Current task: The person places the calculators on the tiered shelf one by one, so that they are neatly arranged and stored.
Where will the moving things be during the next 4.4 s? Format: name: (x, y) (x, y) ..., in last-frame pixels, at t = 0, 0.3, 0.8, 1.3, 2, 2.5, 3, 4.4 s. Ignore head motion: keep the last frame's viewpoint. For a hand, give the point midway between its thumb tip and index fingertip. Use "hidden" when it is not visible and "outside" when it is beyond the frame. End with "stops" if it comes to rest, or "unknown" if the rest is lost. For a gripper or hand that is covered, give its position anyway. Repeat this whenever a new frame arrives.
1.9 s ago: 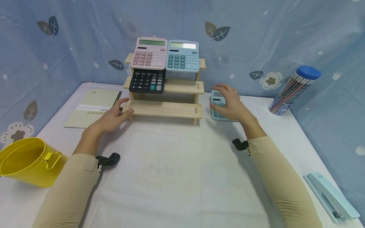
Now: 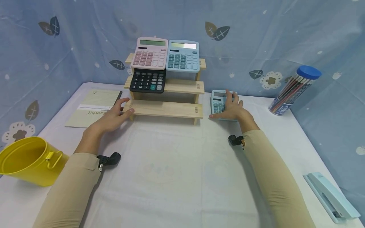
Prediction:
light blue calculator: (225, 105) (225, 105) (227, 105) (227, 101) (211, 96) (194, 95) (187, 92) (178, 84)
right hand: (220, 103) (221, 103) (226, 101) (226, 100) (209, 98) (191, 97) (182, 98) (179, 89)

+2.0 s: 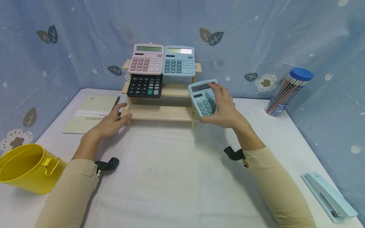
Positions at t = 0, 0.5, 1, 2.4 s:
light blue calculator: (206, 99) (190, 98) (182, 95) (175, 88)
right hand: (205, 101) (187, 100) (178, 102) (176, 93)

